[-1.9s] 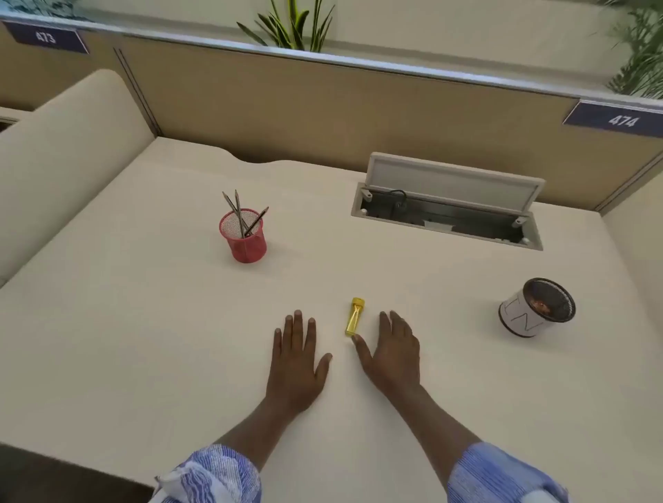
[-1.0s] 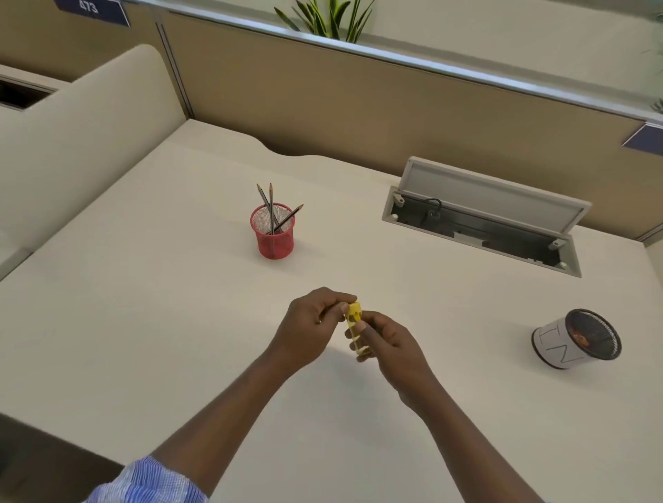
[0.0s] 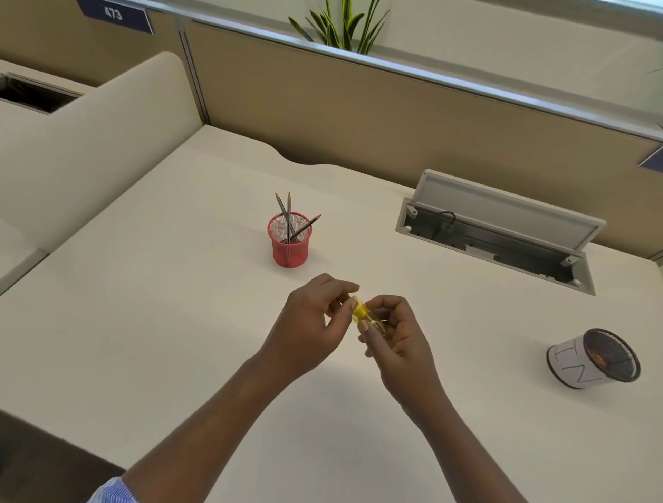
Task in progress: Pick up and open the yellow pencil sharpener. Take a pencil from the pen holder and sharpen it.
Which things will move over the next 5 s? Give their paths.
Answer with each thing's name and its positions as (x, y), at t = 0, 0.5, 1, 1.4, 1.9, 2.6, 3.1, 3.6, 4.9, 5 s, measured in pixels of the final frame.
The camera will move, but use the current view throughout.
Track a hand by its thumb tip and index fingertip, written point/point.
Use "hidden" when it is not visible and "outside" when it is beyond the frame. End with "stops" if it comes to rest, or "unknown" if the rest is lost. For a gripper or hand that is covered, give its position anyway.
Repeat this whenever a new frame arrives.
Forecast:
yellow pencil sharpener: (368, 316) (358, 311) (336, 312) (314, 292) (276, 298) (276, 306) (317, 305) (375, 312) (366, 286) (363, 286)
black and grey striped pencil: (305, 227) (305, 227) (305, 227) (305, 227) (305, 227) (309, 214) (400, 231) (439, 310) (419, 376) (417, 376)
left hand: (348, 298)/(355, 286) (337, 298)/(347, 288) (320, 276)/(333, 269) (321, 300)/(310, 255) (281, 302)/(266, 260) (283, 309)/(269, 267) (324, 308)/(313, 260) (379, 322)/(386, 261) (392, 322)/(349, 232) (389, 324)/(346, 236)
right hand: (363, 324)/(366, 310) (355, 316)/(356, 307) (339, 322)/(335, 312) (316, 302)/(309, 299) (321, 235)/(326, 233) (332, 197)/(330, 198) (401, 241)/(378, 233) (432, 317)/(422, 306) (396, 339)/(400, 331) (394, 338)/(403, 331)

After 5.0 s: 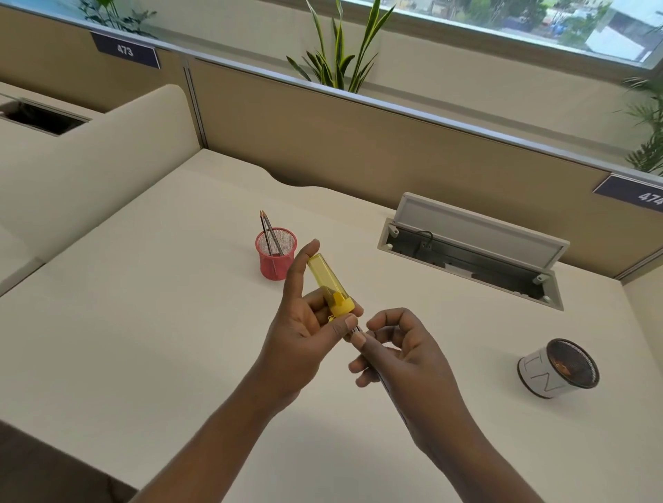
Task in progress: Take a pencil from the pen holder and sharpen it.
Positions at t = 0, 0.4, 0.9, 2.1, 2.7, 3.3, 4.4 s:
black and grey striped pencil: (378, 367) (374, 355) (368, 353) (374, 356) (365, 336) (363, 329) (375, 362)
left hand: (354, 319)/(317, 242) (350, 313)/(317, 247) (348, 311)/(322, 258) (348, 303)/(318, 247) (348, 298)/(311, 251) (342, 296)/(305, 253) (348, 307)/(318, 251)
right hand: (357, 332)/(367, 327) (368, 350)/(372, 357) (361, 340)/(366, 348) (353, 315)/(351, 334) (354, 321)/(356, 330) (351, 325)/(350, 315) (353, 325)/(352, 339)

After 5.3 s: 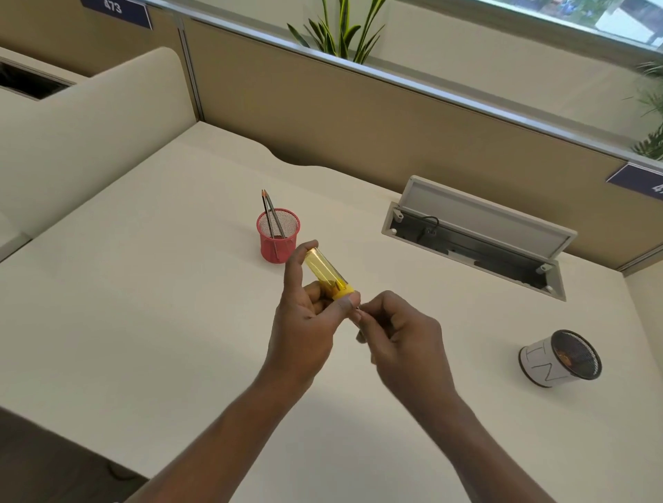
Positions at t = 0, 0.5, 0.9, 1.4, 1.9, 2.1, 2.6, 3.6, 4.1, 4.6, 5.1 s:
yellow pencil sharpener: (329, 275) (332, 281) (317, 267) (313, 270) (324, 273) (321, 274) (318, 271) (322, 273) (326, 274) (321, 275) (327, 282)
black and grey striped pencil: (373, 332) (364, 325) (366, 331) (368, 330) (382, 332) (380, 336) (387, 335) (388, 329) (389, 338) (370, 345) (385, 375)
left hand: (352, 293)/(318, 240) (355, 299)/(321, 247) (345, 284)/(309, 239) (327, 278)/(307, 247) (348, 296)/(315, 240) (349, 301)/(310, 240) (346, 294)/(305, 239) (354, 289)/(312, 244) (355, 292)/(316, 242) (347, 295)/(313, 241) (348, 303)/(319, 248)
right hand: (357, 311)/(365, 326) (352, 323)/(363, 330) (363, 318)/(350, 336) (358, 316)/(348, 323) (352, 313)/(352, 306) (367, 327)/(350, 306) (364, 328)/(370, 313) (372, 330)/(381, 341) (364, 327)/(372, 332) (354, 323)/(360, 329) (359, 327)/(352, 341)

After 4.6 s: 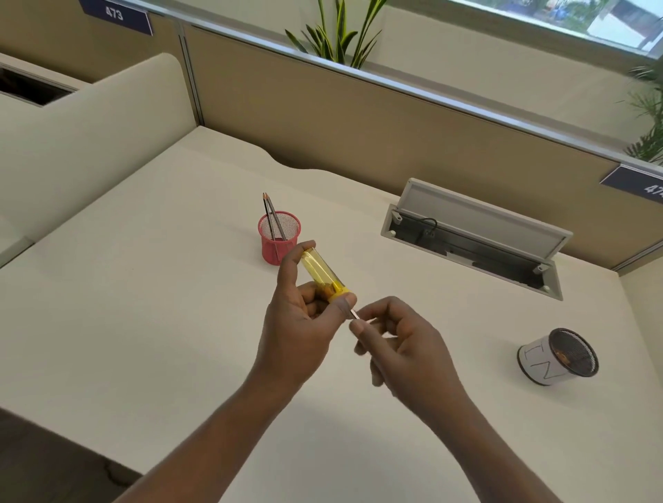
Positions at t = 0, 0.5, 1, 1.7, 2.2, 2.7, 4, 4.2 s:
yellow pencil sharpener: (324, 275) (330, 281) (318, 279) (322, 277) (329, 277) (340, 278) (331, 282) (326, 280)
black and grey striped pencil: (373, 342) (387, 371) (379, 334) (376, 322) (377, 329) (398, 360) (374, 350) (372, 350)
left hand: (350, 294)/(316, 241) (351, 302)/(322, 249) (350, 292)/(308, 251) (352, 290)/(312, 246) (353, 291)/(319, 244) (359, 300)/(330, 245) (350, 302)/(326, 249) (343, 299)/(321, 247)
right hand: (357, 321)/(362, 327) (362, 325)/(355, 339) (363, 326)/(367, 326) (359, 323)/(370, 327) (358, 313)/(365, 315) (364, 316)/(369, 331) (365, 323)/(364, 344) (370, 327)/(361, 348)

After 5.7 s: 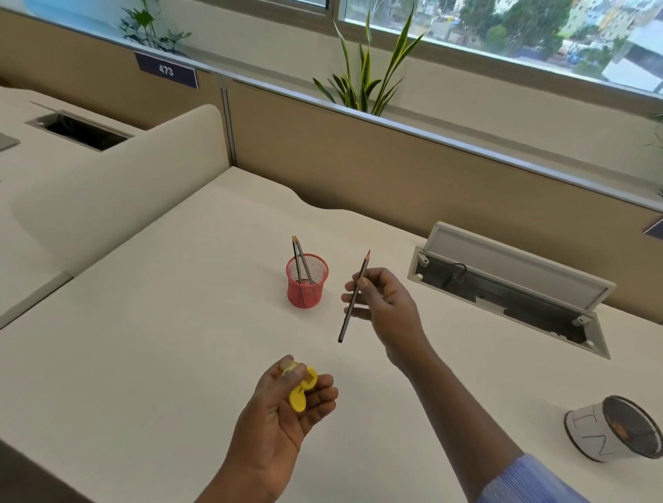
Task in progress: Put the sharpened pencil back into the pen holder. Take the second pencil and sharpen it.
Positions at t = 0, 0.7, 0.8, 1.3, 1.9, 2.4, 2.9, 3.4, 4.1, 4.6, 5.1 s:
yellow pencil sharpener: (300, 379) (282, 384) (283, 384) (290, 383) (282, 381) (287, 381) (318, 376) (375, 383) (405, 387) (414, 386) (402, 379)
black and grey striped pencil: (354, 297) (318, 260) (318, 263) (312, 263) stops
black and grey striped pencil: (304, 260) (304, 260) (304, 260) (304, 260) (302, 258) (307, 237) (392, 238) (451, 449) (472, 460) (494, 472) (469, 480)
left hand: (305, 376)/(304, 361) (284, 384)/(283, 364) (286, 384)/(285, 364) (294, 383)/(293, 363) (287, 385)/(288, 363) (293, 386)/(291, 363) (326, 376)/(320, 365) (387, 383)/(368, 359) (432, 412)/(389, 350) (448, 407)/(397, 348) (435, 407)/(388, 338)
right hand: (364, 282)/(355, 282) (324, 254)/(323, 254) (323, 260)/(322, 259) (327, 262)/(326, 258) (299, 249)/(298, 243) (308, 227)/(307, 223) (402, 214)/(394, 208) (431, 438)/(445, 442) (447, 439)/(461, 450) (465, 457)/(469, 457) (446, 449)/(456, 453)

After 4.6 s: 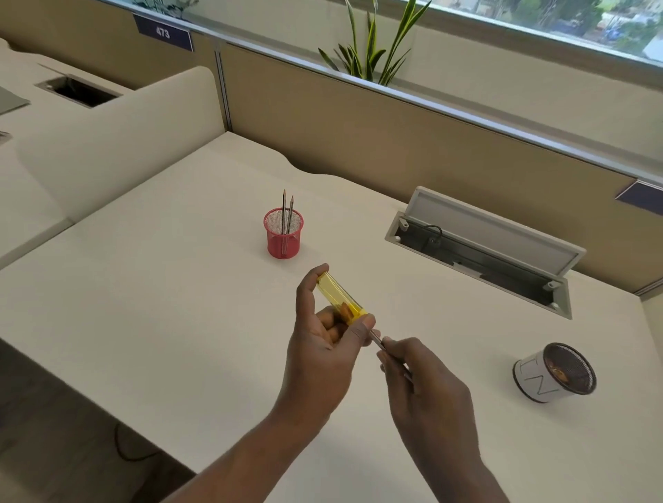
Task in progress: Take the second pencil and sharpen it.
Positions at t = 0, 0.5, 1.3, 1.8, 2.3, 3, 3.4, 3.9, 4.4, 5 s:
yellow pencil sharpener: (342, 298) (330, 290) (326, 296) (334, 298) (317, 301) (322, 295) (331, 297) (326, 297) (318, 303) (301, 284)
black and grey striped pencil: (402, 368) (376, 370) (370, 365) (384, 408) (369, 377) (367, 372) (382, 395) (378, 363) (361, 359) (357, 359)
left hand: (370, 316)/(329, 266) (356, 314)/(322, 257) (354, 316)/(321, 265) (357, 327)/(331, 261) (339, 325)/(307, 268) (350, 316)/(316, 262) (356, 320)/(324, 262) (355, 314)/(319, 265) (345, 320)/(311, 272) (321, 292)/(301, 262)
right hand: (383, 359)/(383, 357) (364, 348)/(370, 350) (352, 347)/(361, 355) (356, 350)/(355, 364) (340, 365)/(349, 358) (355, 351)/(362, 365) (358, 349)/(366, 371) (354, 354)/(363, 366) (341, 353)/(352, 366) (350, 349)/(346, 360)

